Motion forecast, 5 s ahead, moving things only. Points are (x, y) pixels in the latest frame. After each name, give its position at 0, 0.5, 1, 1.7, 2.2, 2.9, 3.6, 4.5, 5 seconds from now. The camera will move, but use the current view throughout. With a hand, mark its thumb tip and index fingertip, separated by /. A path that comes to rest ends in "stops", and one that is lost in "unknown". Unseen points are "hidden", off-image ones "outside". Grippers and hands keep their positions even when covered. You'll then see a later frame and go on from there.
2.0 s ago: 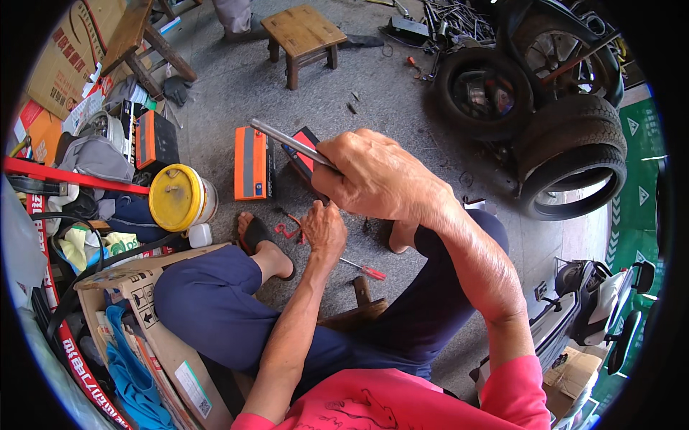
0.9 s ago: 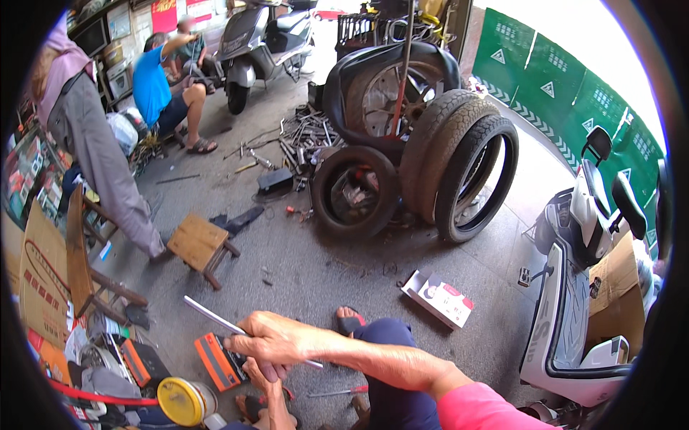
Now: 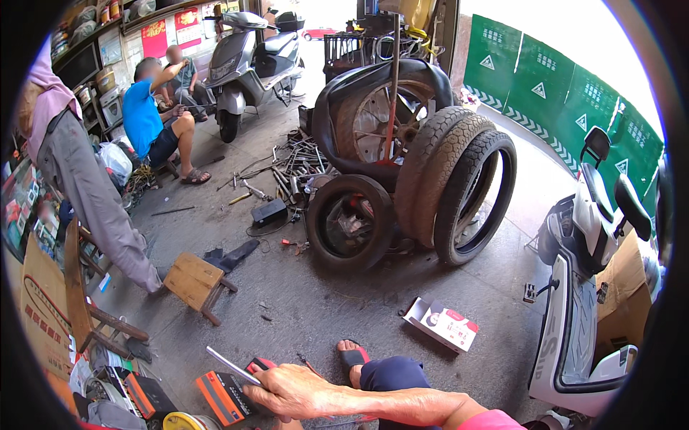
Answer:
metal T-handle socket wrench: (248, 376) (242, 376) (227, 382) (221, 389) (215, 411) (225, 396) (198, 415) outside (216, 419)
red and black battery: (262, 369) (287, 385) (283, 394) stops
left hand: (292, 371)/(282, 372) (299, 386)/(287, 386) (246, 411)/(220, 418) (263, 412)/(240, 420) (262, 412)/(239, 414) (259, 412)/(253, 413) (245, 408)/(237, 405) (213, 419)/(217, 417) (225, 418)/(220, 417)
right hand: (245, 387)/(266, 393) (233, 390)/(262, 393) (217, 391)/(250, 400) (213, 400)/(245, 410) (209, 419)/(238, 429) (202, 423)/outside (206, 420)/(207, 415) (211, 362)/(218, 353) (253, 381)/(267, 373)

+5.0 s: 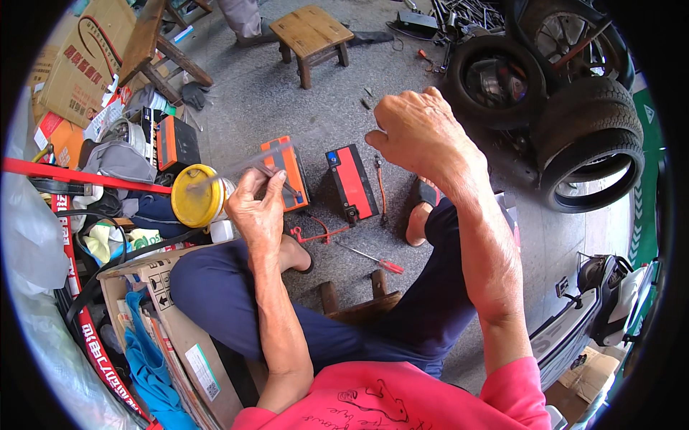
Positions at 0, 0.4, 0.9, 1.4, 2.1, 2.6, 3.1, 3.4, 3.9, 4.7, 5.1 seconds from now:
metal T-handle socket wrench: (267, 172) (261, 158) (274, 177) (262, 184) (263, 182) (257, 189) (261, 174) (256, 175) (249, 183) (227, 122) (238, 130)
left hand: (281, 174)/(274, 170) (278, 145)/(268, 160) (281, 177)/(280, 155) (276, 160)/(274, 182) (276, 169)/(264, 162) (267, 170)/(268, 166) (269, 172)/(266, 174) (269, 167)/(261, 166) (255, 174)/(253, 174) (164, 112)/(170, 110) (167, 125)/(177, 120)
right hand: (373, 133)/(397, 134) (349, 150)/(348, 148) (297, 199)/(300, 191) (298, 198)/(297, 195) (294, 198)/(297, 191) (293, 198)/(294, 190) (295, 196)/(295, 190) (296, 196)/(296, 190) (297, 197)/(297, 192) (333, 135)/(330, 121) (346, 140)/(337, 116)

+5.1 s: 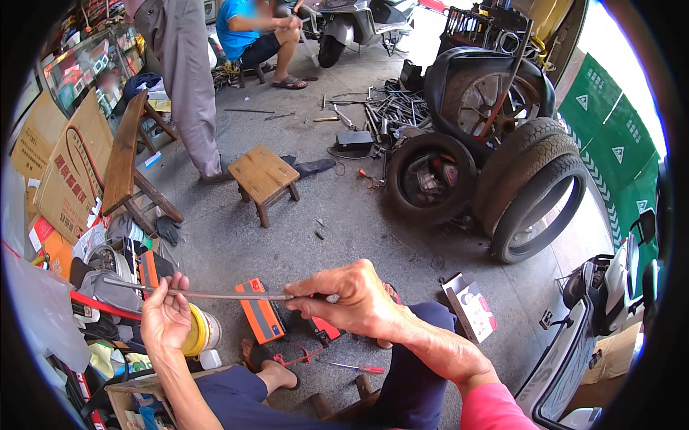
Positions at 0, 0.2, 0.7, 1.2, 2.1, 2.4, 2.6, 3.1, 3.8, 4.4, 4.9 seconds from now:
metal T-handle socket wrench: (221, 296) (218, 302) (205, 303) (204, 292) (365, 414) (356, 400) (353, 381) (345, 374) (344, 373) (345, 380) (345, 380)
left hand: (159, 279)/(166, 276) (156, 282)/(162, 279) (154, 282)/(168, 273) (145, 281)/(152, 279) (373, 415)/(372, 412) (373, 415)/(372, 413) (356, 408)/(354, 408) (356, 407)/(354, 406) (363, 403)/(358, 403) (289, 357)/(288, 355) (281, 344)/(282, 337)
right hand: (296, 309)/(287, 292) (296, 315)/(286, 300) (309, 310)/(304, 293) (309, 278)/(312, 267) (352, 248)/(345, 241) (362, 253)/(358, 248) (357, 262)/(352, 260) (343, 280)/(340, 279) (332, 293)/(331, 290) (317, 302)/(310, 298) (300, 319)/(297, 313)

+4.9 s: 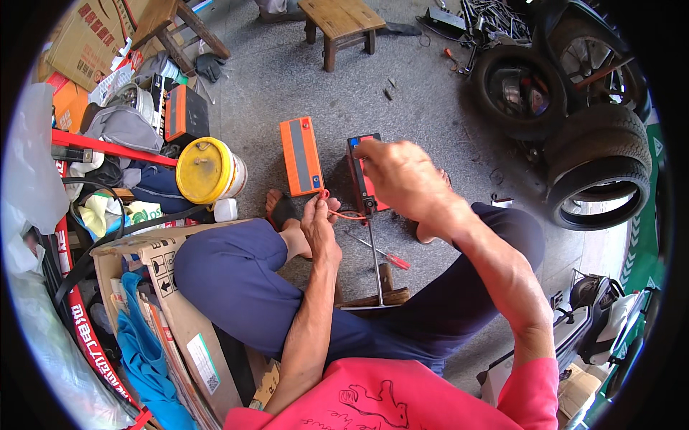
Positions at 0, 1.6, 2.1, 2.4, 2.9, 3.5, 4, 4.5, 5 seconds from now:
red wire with terminal caps: (342, 215) (315, 202) (315, 203) (322, 205) (330, 199) (338, 205) (337, 214) stops
left hand: (320, 201)/(324, 193) (304, 201)/(312, 198) (310, 197)/(318, 194) (315, 196)/(322, 191) (320, 193)/(306, 185) (334, 177)/(289, 164) (326, 186)/(293, 180) (307, 194)/(296, 191) (337, 187)/(289, 170)
right hand: (369, 169)/(365, 161) (320, 202)/(317, 198) (320, 198)/(320, 196) (325, 194)/(329, 189) (334, 180)/(335, 176) (341, 183)/(344, 180) (336, 193)/(333, 188) (332, 186)/(330, 181) (343, 192)/(342, 187)

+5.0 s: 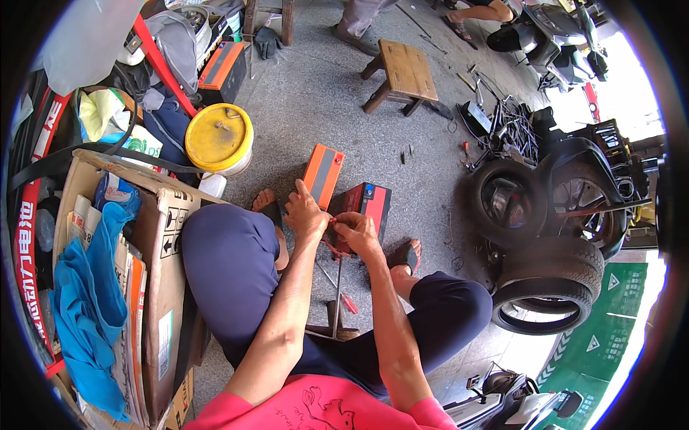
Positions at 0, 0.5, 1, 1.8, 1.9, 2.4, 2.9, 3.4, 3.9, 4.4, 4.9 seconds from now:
left hand: (331, 217)/(296, 181) (325, 222)/(296, 192) (308, 215)/(297, 215) (316, 223)/(309, 223) (316, 224)/(310, 223) (321, 224)/(315, 223) (313, 225)/(315, 224) (299, 219)/(310, 220) (293, 206)/(306, 207) stops
right hand: (336, 224)/(336, 219) (332, 230)/(332, 225) (325, 218)/(323, 214) (323, 219)/(325, 217) (324, 220)/(325, 217) (320, 218)/(323, 221) (314, 224)/(320, 225) (306, 221)/(316, 220) (301, 221)/(308, 222) stops

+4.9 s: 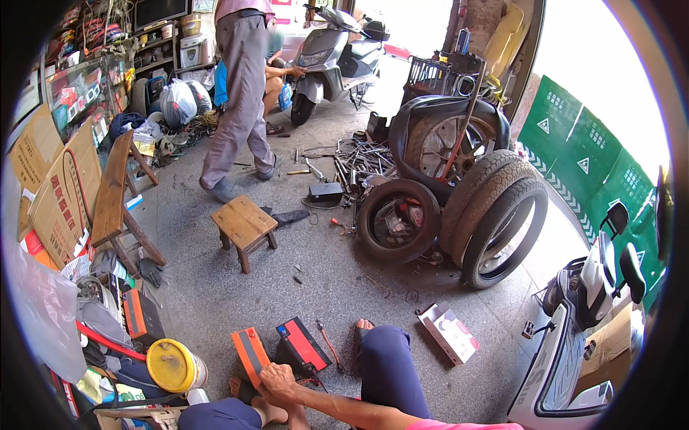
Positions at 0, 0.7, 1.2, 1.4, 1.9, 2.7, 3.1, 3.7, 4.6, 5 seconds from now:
left hand: (250, 375)/(258, 369) (251, 369)/(259, 363) (251, 368)/(259, 361) (250, 368)/(259, 362) (255, 372)/(263, 365) (277, 375)/(275, 374) (280, 379)/(276, 378) (276, 376)/(274, 375) (275, 378)/(274, 379) (272, 381)/(272, 378)
right hand: (263, 384)/(270, 383) (262, 383)/(269, 383) (262, 384)/(272, 383) (263, 383)/(272, 382) (264, 382)/(271, 381) (276, 370)/(277, 366) (280, 373)/(280, 371) (277, 371)/(279, 368) (277, 375)/(278, 371) (272, 373)/(274, 373)

